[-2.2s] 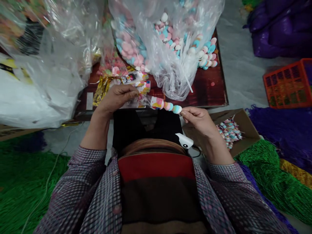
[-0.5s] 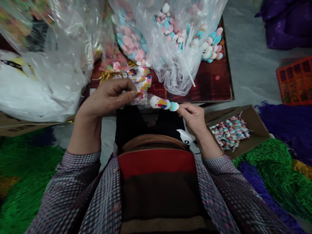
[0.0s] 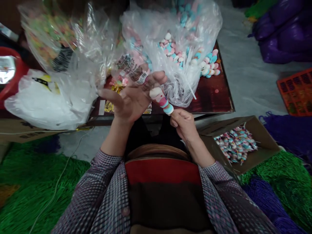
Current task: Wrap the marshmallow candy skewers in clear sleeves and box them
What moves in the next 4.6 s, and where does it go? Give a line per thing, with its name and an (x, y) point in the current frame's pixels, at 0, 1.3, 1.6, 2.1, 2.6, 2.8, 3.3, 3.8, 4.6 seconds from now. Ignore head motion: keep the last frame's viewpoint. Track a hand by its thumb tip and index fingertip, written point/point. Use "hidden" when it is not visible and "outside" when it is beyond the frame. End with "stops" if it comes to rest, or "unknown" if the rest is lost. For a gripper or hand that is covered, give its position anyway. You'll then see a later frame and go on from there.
pastel marshmallow skewer: (162, 101) (149, 97) (145, 97) (145, 95) (145, 93) (144, 91) (146, 87) (145, 81) (146, 86)
clear printed candy sleeve: (141, 77) (139, 88) (135, 87) (140, 86) (141, 85) (140, 84) (141, 80) (141, 75) (145, 80)
right hand: (172, 113)/(169, 116) (165, 111)/(164, 114) (159, 112)/(159, 120) (158, 113)/(156, 120) (159, 113)/(155, 119) (156, 115)/(157, 117) (158, 113)/(158, 119) (159, 110)/(157, 116) (154, 113)/(155, 119)

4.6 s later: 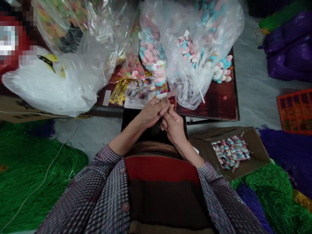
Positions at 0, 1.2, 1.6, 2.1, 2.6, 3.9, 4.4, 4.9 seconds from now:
pastel marshmallow skewer: (160, 82) (149, 90) (113, 80) (132, 80) (147, 82) (155, 80) (154, 101) (155, 98)
clear printed candy sleeve: (159, 75) (152, 86) (111, 78) (132, 76) (148, 79) (156, 76) (153, 104) (154, 99)
gold twist tie: hidden hidden (141, 84) (137, 94) (141, 94) (153, 95) (164, 95) (158, 97)
left hand: (173, 96)/(177, 96) (147, 97)/(146, 103) (120, 88)/(122, 96) (136, 91)/(136, 97) (144, 91)/(142, 100) (154, 95)/(150, 104) (136, 91)/(159, 112) (150, 89)/(153, 113)
right hand: (164, 110)/(162, 118) (145, 93)/(147, 85) (142, 89)/(141, 89) (141, 96)/(139, 99) (146, 97)/(145, 101) (155, 94)/(155, 100) (164, 89)/(161, 93) (159, 96)/(158, 101)

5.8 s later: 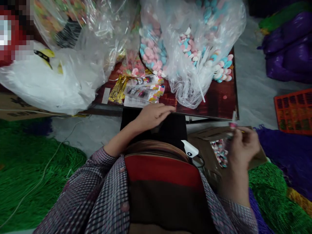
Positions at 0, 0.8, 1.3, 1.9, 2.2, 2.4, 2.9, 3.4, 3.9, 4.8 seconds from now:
clear printed candy sleeve: hidden hidden hidden hidden (153, 78) (163, 88) (172, 97) (176, 105) (174, 101) (172, 94)
left hand: (168, 113)/(174, 110) (150, 75)/(152, 76) (152, 76)/(153, 76) (149, 74)/(151, 75) (148, 75)/(151, 76) (159, 85)/(160, 87) (169, 100)/(161, 104) (174, 102)/(167, 106) (168, 94)/(160, 104) (166, 89)/(156, 100)
right hand: (236, 129)/(236, 130) (202, 123)/(197, 119) (192, 121)/(188, 118) (184, 121)/(178, 119) (185, 120)/(180, 118) (180, 103)/(176, 100) (177, 98)/(178, 93) (182, 101)/(179, 105) (217, 77)/(208, 85) (220, 78)/(215, 75)

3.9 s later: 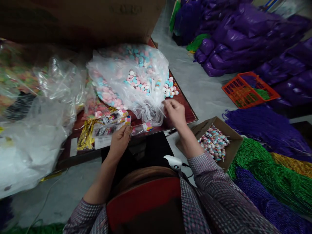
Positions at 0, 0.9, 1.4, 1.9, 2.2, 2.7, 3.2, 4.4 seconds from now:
clear printed candy sleeve: (140, 129) (134, 125) (134, 123) (134, 123) (133, 126) (134, 129) (135, 130) (131, 134)
pink marshmallow skewer: hidden (169, 92) (173, 99) (172, 104) (167, 113) (161, 119) (162, 119) (143, 126)
left hand: (132, 126)/(130, 136) (126, 125)/(124, 134) (126, 124)/(126, 131) (124, 124)/(125, 131) (121, 127)/(124, 133) (122, 129)/(124, 136) (122, 131)/(125, 135) (131, 122)/(132, 117)
right hand: (163, 101)/(162, 107) (170, 96)/(167, 95) (188, 100)/(186, 100) (185, 107)/(184, 107) (186, 111)/(183, 111) (181, 114)/(179, 115) (182, 115)/(180, 115) (165, 130)/(165, 130)

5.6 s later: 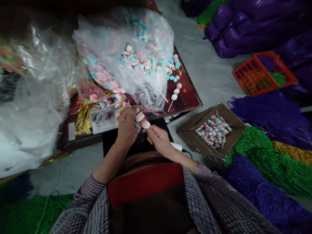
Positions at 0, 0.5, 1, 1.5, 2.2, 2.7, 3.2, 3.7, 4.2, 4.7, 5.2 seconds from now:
clear printed candy sleeve: (137, 126) (147, 110) (143, 118) (142, 119) (143, 119) (144, 119) (139, 116) (140, 116) (137, 118) stops
pink marshmallow skewer: (141, 118) (170, 99) (188, 79) (183, 77) (180, 77) (174, 79) (166, 82) (154, 85) (131, 92) (135, 91) (131, 91)
blue marshmallow: hidden hidden hidden hidden (174, 79) (168, 77) (159, 75) (145, 71) (119, 83) (127, 78) (121, 78)
left hand: (135, 103)/(141, 110) (136, 106)/(139, 102) (142, 114)/(140, 118) (138, 111)/(137, 120) (137, 111)/(136, 121) (138, 112)/(138, 121) (130, 110)/(133, 115) (133, 111)/(136, 115) (135, 115)/(134, 122) (140, 112)/(135, 116) (137, 113)/(136, 123)
right hand: (146, 129)/(142, 134) (175, 109)/(169, 111) (197, 81)/(195, 82) (191, 75)/(192, 77) (188, 73)/(190, 73) unknown

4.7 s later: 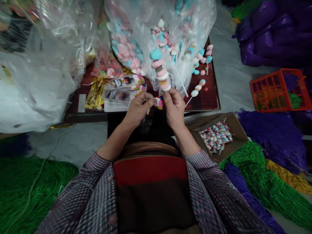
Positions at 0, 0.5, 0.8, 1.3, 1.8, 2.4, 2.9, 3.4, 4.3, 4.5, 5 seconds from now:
clear printed candy sleeve: (154, 104) (155, 105) (155, 104) (156, 101) (145, 96) (153, 103) (154, 102) (155, 104) (161, 106) (162, 108) (149, 94)
pink marshmallow skewer: (161, 73) (156, 72) (159, 74) (159, 68) (177, 90) (176, 71) (175, 73) (168, 78) (182, 76) (158, 90) (182, 77)
blue marshmallow: (156, 55) (149, 54) (153, 57) (152, 49) (165, 82) (172, 50) (174, 52) (163, 62) (184, 55) (147, 79) (179, 57)
left hand: (160, 99)/(153, 101) (158, 98)/(151, 109) (158, 98)/(152, 103) (154, 99)/(149, 103) (134, 91)/(136, 100) (144, 97)/(146, 99) (145, 96)/(148, 100) (148, 98)/(150, 103) (154, 100)/(152, 105) (153, 98)/(150, 106) (143, 93)/(141, 102)
right hand: (163, 92)/(160, 90) (161, 93)/(159, 92) (162, 93)/(159, 91) (164, 90)/(161, 87) (186, 101)/(182, 100) (173, 94)/(174, 96) (165, 95)/(166, 96) (165, 97)/(167, 101) (164, 102)/(164, 102) (161, 104)/(163, 103) (188, 96)/(176, 104)

